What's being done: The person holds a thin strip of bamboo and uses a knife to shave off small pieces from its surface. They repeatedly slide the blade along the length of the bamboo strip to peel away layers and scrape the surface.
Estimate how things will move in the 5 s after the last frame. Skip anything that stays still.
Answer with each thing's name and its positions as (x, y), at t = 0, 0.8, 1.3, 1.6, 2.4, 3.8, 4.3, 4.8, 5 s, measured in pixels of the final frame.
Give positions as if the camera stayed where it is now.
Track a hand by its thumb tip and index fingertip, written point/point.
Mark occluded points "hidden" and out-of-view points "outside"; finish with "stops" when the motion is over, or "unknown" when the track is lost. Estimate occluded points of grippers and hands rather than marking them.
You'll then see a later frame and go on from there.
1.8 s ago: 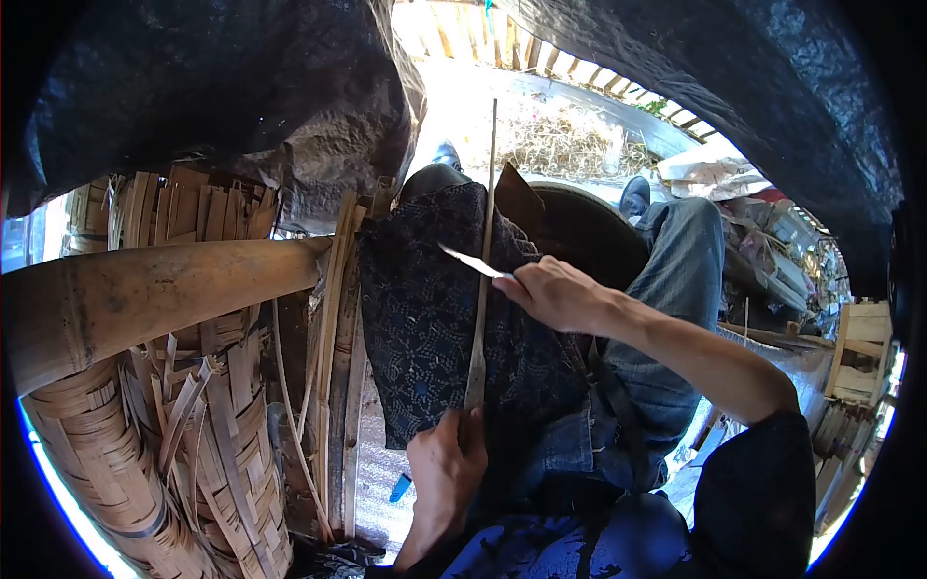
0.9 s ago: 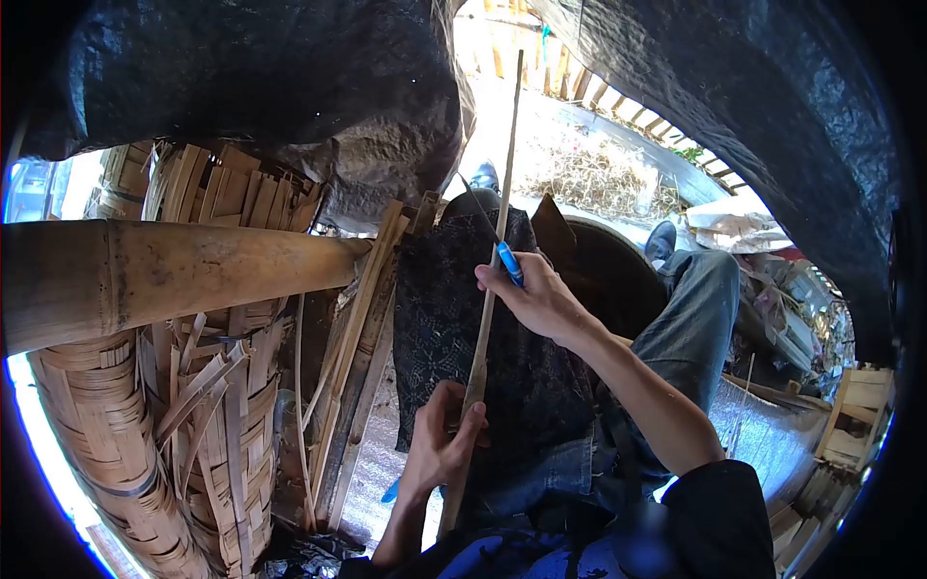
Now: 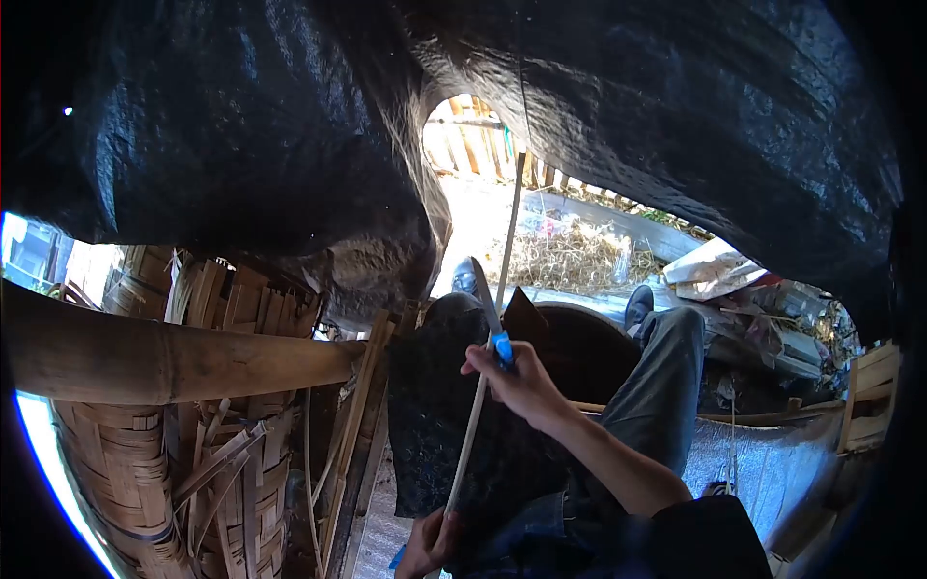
thin bamboo strip: (479, 391) (487, 425) (471, 464) (466, 452) (470, 463) (464, 434) stops
blue-handled knife: (498, 333) (594, 234) (554, 373) (529, 414) (471, 436) (505, 409) (528, 397) (526, 393) (531, 384)
left hand: (447, 511)/(458, 530) (411, 543)/(416, 552) (432, 523)/(431, 537) (437, 510)/(436, 525) (451, 499)/(441, 512) (441, 491)/(442, 508) (444, 492)/(447, 513) stops
right hand: (470, 353)/(472, 374) (566, 250)/(558, 270) (521, 402)/(519, 409) (493, 445)/(494, 451) (482, 447)/(491, 435) (503, 440)/(503, 443) (508, 430)/(519, 424) (530, 403)/(519, 420) (517, 393)/(504, 400)

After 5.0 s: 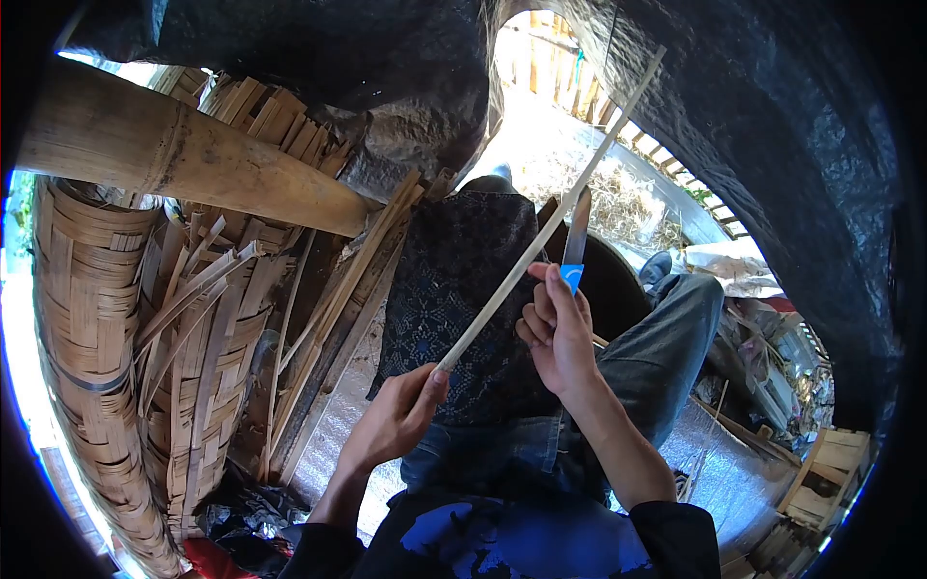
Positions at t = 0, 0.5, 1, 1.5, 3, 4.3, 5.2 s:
thin bamboo strip: (487, 311) (496, 318) (529, 312) (551, 293) (488, 331) (462, 307) (475, 308)
blue-handled knife: (572, 266) (640, 193) (677, 157) (675, 166) (684, 186) (575, 279) (496, 334)
left hand: (443, 370)/(438, 402) (445, 378)/(439, 408) (442, 397)/(431, 423) (428, 403)/(417, 436) (412, 390)/(402, 393) (431, 366)/(439, 401) (451, 357)/(459, 389)
right hand: (556, 271)/(537, 278) (595, 199)/(597, 189) (676, 152)/(648, 169) (679, 158)/(646, 182) (690, 167)/(668, 181) (568, 288)/(579, 303) (488, 342)/(520, 350)

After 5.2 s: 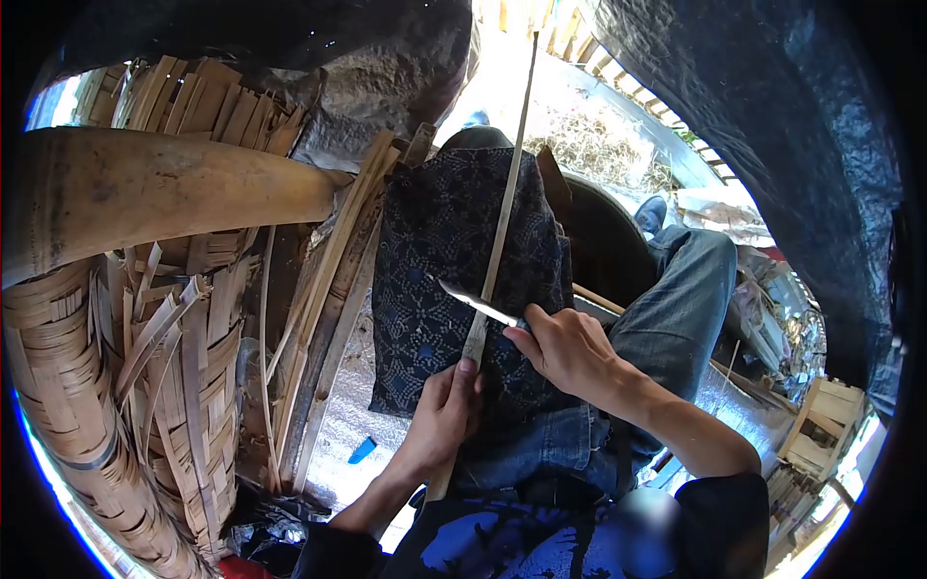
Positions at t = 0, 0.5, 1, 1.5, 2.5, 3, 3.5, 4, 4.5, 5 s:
thin bamboo strip: (487, 294) (500, 284) (484, 288) (480, 286) (485, 276) (481, 275) (477, 275) (476, 275) (477, 271) (474, 265)
blue-handled knife: (514, 321) (512, 246) (525, 318) (512, 313) (517, 303) (509, 302) (524, 196) (524, 304) (514, 300) (507, 285)
left hand: (467, 358)/(481, 393) (474, 353)/(485, 389) (462, 343)/(476, 380) (462, 342)/(478, 379) (456, 336)/(470, 376) (456, 335)/(467, 377) (452, 341)/(463, 377) (451, 337)/(462, 378) stops
right hand: (508, 334)/(542, 336) (507, 252)/(540, 271) (525, 330)/(557, 333) (505, 323)/(540, 333) (517, 312)/(546, 318) (502, 314)/(537, 322) (523, 206)/(549, 228) (524, 318)/(554, 321) (509, 312)/(543, 312) (506, 296)/(542, 295)

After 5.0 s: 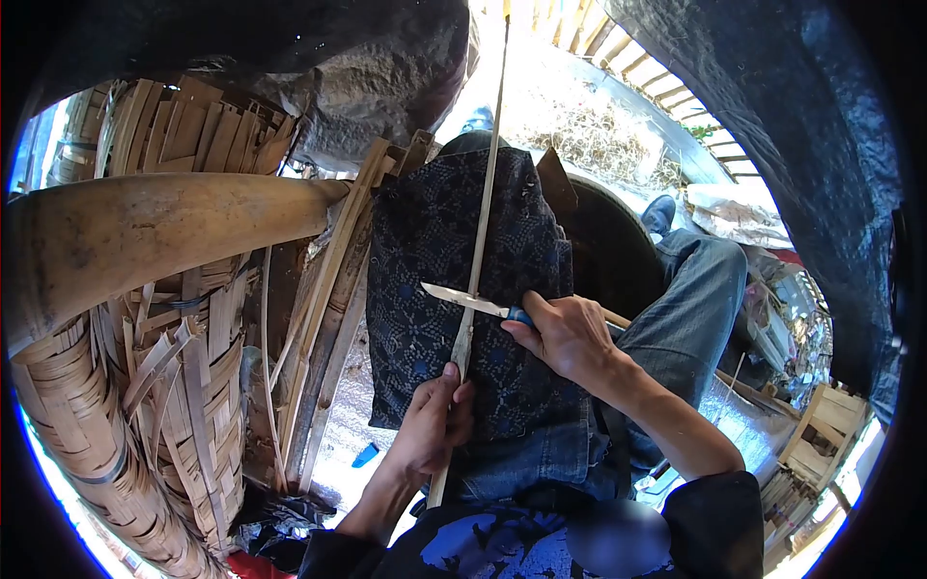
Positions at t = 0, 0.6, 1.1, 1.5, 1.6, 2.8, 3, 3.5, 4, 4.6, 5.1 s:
thin bamboo strip: (472, 292) (477, 296) (494, 306) (474, 298) (476, 302) (469, 301) (469, 304) (478, 302) (501, 316) (483, 317) (511, 315)
blue-handled knife: (507, 313) (521, 327) (524, 215) (520, 320) (518, 334) (513, 319) (512, 286) (520, 224) (529, 332) (556, 295) (545, 340)
left hand: (449, 362)/(460, 402) (450, 368)/(461, 407) (463, 374)/(472, 414) (446, 369)/(454, 408) (447, 369)/(456, 408) (441, 368)/(445, 404) (444, 375)/(444, 407) (444, 369)/(475, 402) (485, 387)/(499, 401) (460, 383)/(489, 395) (493, 387)/(502, 385)
right hand: (505, 325)/(542, 321) (514, 338)/(545, 343) (526, 230)/(551, 243) (519, 330)/(548, 335) (516, 349)/(547, 347) (511, 334)/(542, 334) (510, 299)/(544, 310) (523, 238)/(550, 259) (532, 346)/(559, 351) (559, 309)/(574, 324) (546, 353)/(577, 363)

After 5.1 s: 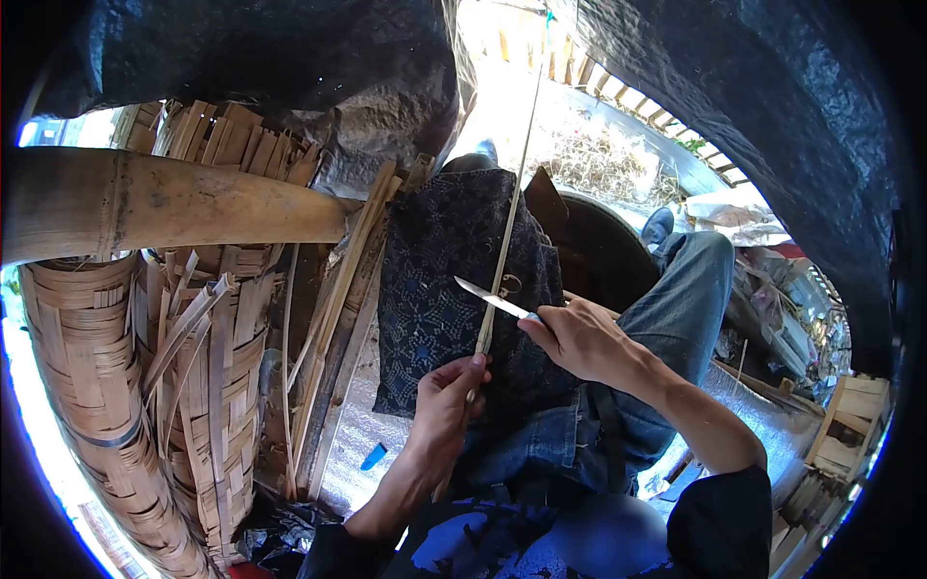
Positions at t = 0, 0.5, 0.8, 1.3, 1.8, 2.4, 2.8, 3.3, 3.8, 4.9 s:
thin bamboo strip: (494, 294) (499, 297) (504, 293) (475, 290) (474, 295) (458, 288) (453, 285) (452, 287) (462, 285) (478, 286)
blue-handled knife: (524, 314) (530, 297) (561, 184) (499, 327) (498, 316) (500, 313) (491, 304) (489, 296) (485, 246) (515, 276)
left hand: (479, 358)/(490, 361) (488, 353)/(494, 364) (487, 355)/(493, 363) (444, 349)/(475, 376) (450, 351)/(476, 378) (431, 345)/(449, 379) (431, 341)/(446, 374) (433, 339)/(448, 375) (440, 345)/(457, 378) (455, 350)/(477, 381)
right hand: (524, 323)/(558, 338) (528, 298)/(561, 319) (562, 191)/(574, 216) (500, 334)/(531, 342) (493, 327)/(527, 335) (495, 325)/(524, 327) (490, 314)/(521, 322) (482, 307)/(519, 316) (484, 255)/(513, 273) (509, 285)/(542, 289)

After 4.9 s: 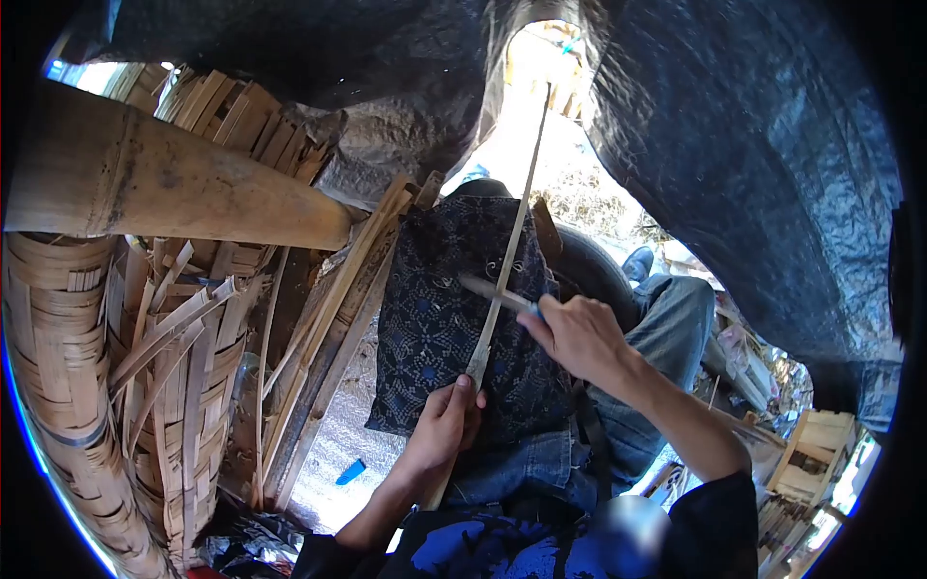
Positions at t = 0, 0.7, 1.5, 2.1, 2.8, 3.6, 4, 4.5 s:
thin bamboo strip: (492, 314) (486, 311) (488, 313) (498, 313) (503, 319) (491, 320) (478, 349) (474, 328)
blue-handled knife: (529, 308) (521, 334) (509, 296) (550, 224) (535, 316) (506, 278) (510, 215) (521, 303)
left hand: (466, 376)/(484, 406) (456, 371)/(471, 403) (468, 376)/(478, 407) (470, 379)/(487, 408) (480, 380)/(485, 409) (471, 386)/(482, 417) (454, 435)/(468, 462) (455, 392)/(468, 422)
right hand: (524, 316)/(551, 322) (521, 341)/(539, 347) (503, 303)/(528, 319) (560, 231)/(566, 256) (533, 320)/(560, 345) (504, 286)/(538, 309) (506, 220)/(527, 251) (527, 310)/(544, 326)

